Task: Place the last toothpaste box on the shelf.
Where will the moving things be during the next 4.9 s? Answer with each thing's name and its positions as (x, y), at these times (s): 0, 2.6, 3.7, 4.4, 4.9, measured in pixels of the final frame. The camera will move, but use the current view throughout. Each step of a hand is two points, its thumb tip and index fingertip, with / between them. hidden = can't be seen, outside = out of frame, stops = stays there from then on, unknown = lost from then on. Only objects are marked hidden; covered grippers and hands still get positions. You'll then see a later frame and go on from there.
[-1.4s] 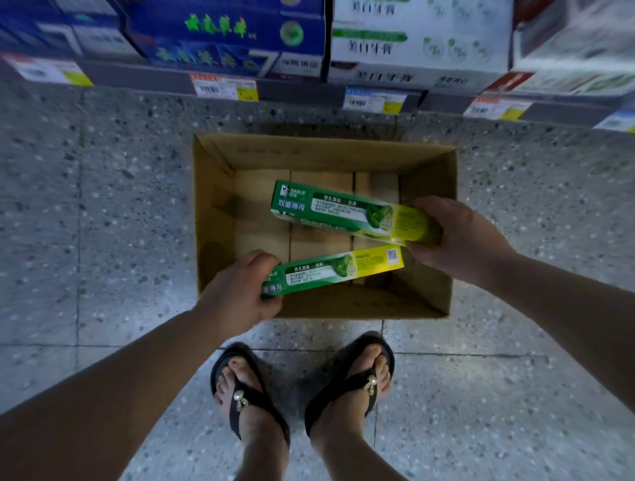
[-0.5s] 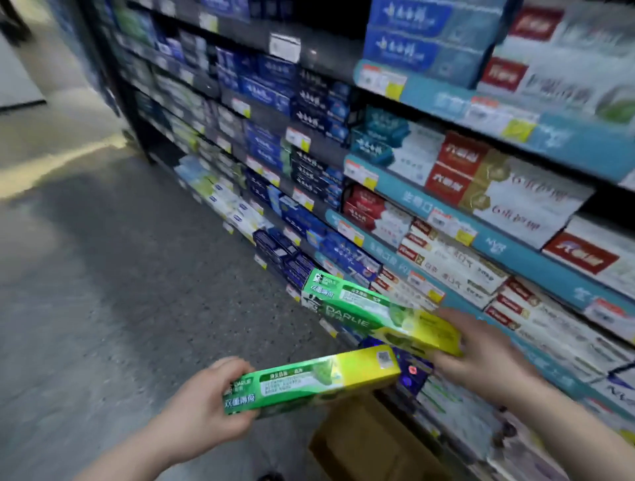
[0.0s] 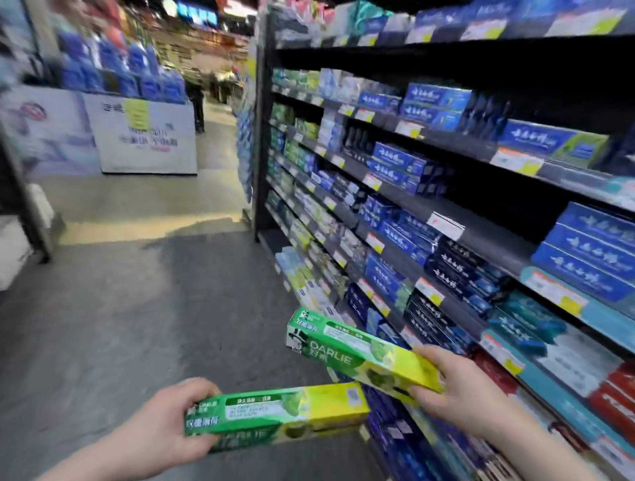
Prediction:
green and yellow Darlie toothpaste box: (363, 357) (296, 81) (299, 85) stops
green and yellow Darlie toothpaste box: (273, 415) (272, 111) (280, 97) (281, 98) (282, 102)
left hand: (210, 438)/(229, 398) (260, 112)/(265, 108) (275, 102)/(279, 93) (281, 105)/(278, 90) (278, 107)/(283, 98)
right hand: (410, 392)/(401, 359) (301, 78)/(309, 73) (307, 82)/(316, 80) stops

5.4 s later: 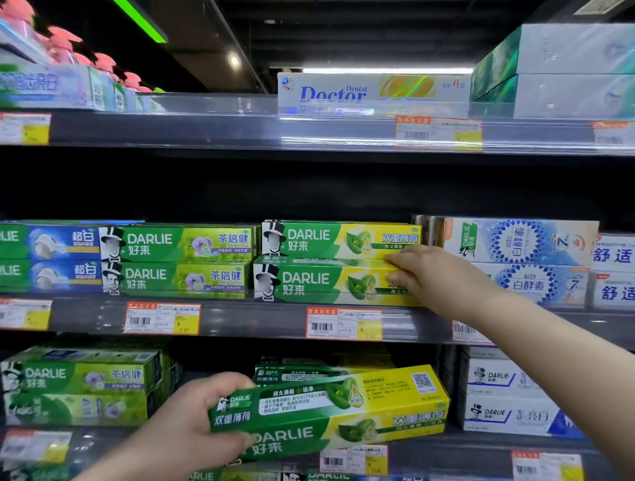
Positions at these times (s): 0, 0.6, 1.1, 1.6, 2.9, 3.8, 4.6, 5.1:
green and yellow Darlie toothpaste box: (325, 413) (317, 353) (351, 228) (348, 242) (341, 242) stops
left hand: (253, 434)/(268, 398) (248, 395)/(252, 338) (303, 236)/(302, 219) (295, 233)/(302, 220) (180, 257)/(170, 199) (132, 258)/(145, 216) (136, 261)/(153, 204) (289, 274)/(290, 212)
right hand: (385, 270)/(382, 255) (423, 241)/(409, 227) (480, 208)/(464, 206) (436, 238)/(428, 217) (309, 253)/(301, 209) (229, 275)/(239, 227) (248, 260)/(250, 200) (416, 272)/(407, 209)

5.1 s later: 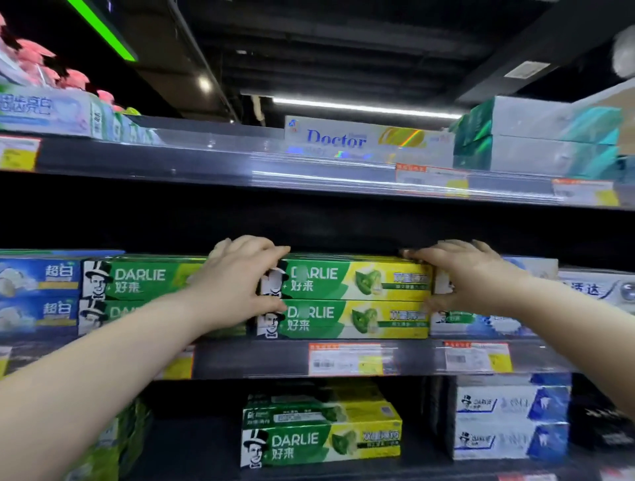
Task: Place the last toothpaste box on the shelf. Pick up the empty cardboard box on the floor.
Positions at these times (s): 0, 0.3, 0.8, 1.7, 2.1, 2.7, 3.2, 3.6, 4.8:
left hand: (293, 310)/(291, 246) (288, 302)/(287, 252) (279, 295)/(290, 246) (331, 334)/(313, 296) outside unknown
right hand: (414, 305)/(402, 245) (415, 308)/(403, 249) (414, 308)/(403, 255) (438, 339)/(428, 266) outside unknown

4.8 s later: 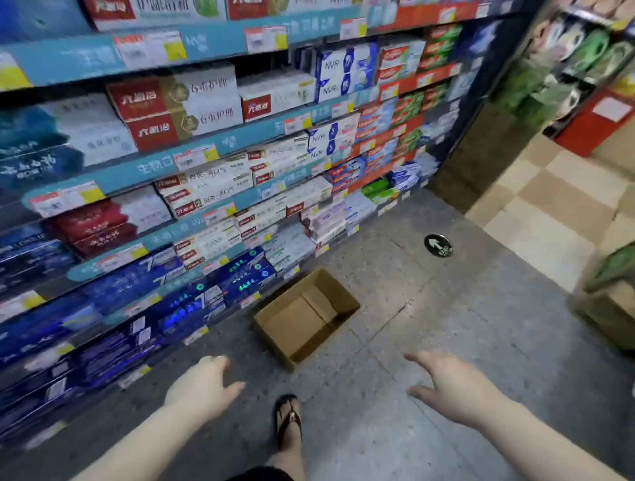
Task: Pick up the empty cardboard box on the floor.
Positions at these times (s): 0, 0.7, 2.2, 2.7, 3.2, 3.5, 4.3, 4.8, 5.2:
open brown cardboard box: (307, 317) (307, 317) (310, 321) (310, 299) (281, 292) (203, 360) hidden hidden hidden
left hand: (247, 380)/(232, 365) (287, 299)/(268, 302) (358, 370)/(358, 352) (284, 329)/(259, 347) (242, 346)/(197, 405) (139, 479)/outside unknown
right hand: (405, 382)/(400, 347) (354, 249)/(346, 242) (338, 289)/(341, 278) (332, 265)/(333, 250) (299, 234)/(287, 212) (219, 274)/(209, 251) unknown

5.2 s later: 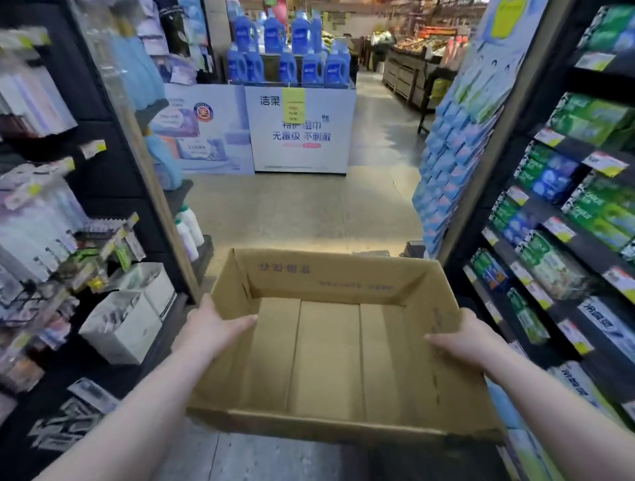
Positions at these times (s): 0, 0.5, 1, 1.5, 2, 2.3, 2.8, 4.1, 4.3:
open brown cardboard box: (335, 347) (323, 232) (309, 180) (310, 149) (338, 142) (353, 138) (372, 147) (378, 214) (379, 216)
left hand: (259, 312)/(213, 295) (277, 212)/(250, 208) (275, 167)/(255, 166) (287, 136)/(273, 129) (320, 128)/(311, 125) (341, 123)/(336, 119) (370, 135)/(369, 134) (374, 203)/(375, 201) (374, 206)/(375, 204)
right hand: (422, 336)/(449, 319) (374, 220)/(394, 216) (348, 170)/(363, 169) (341, 149)/(358, 149) (364, 146)/(378, 148) (375, 146)/(388, 150) (383, 155)/(393, 161) (383, 224)/(388, 230) (382, 226)/(389, 233)

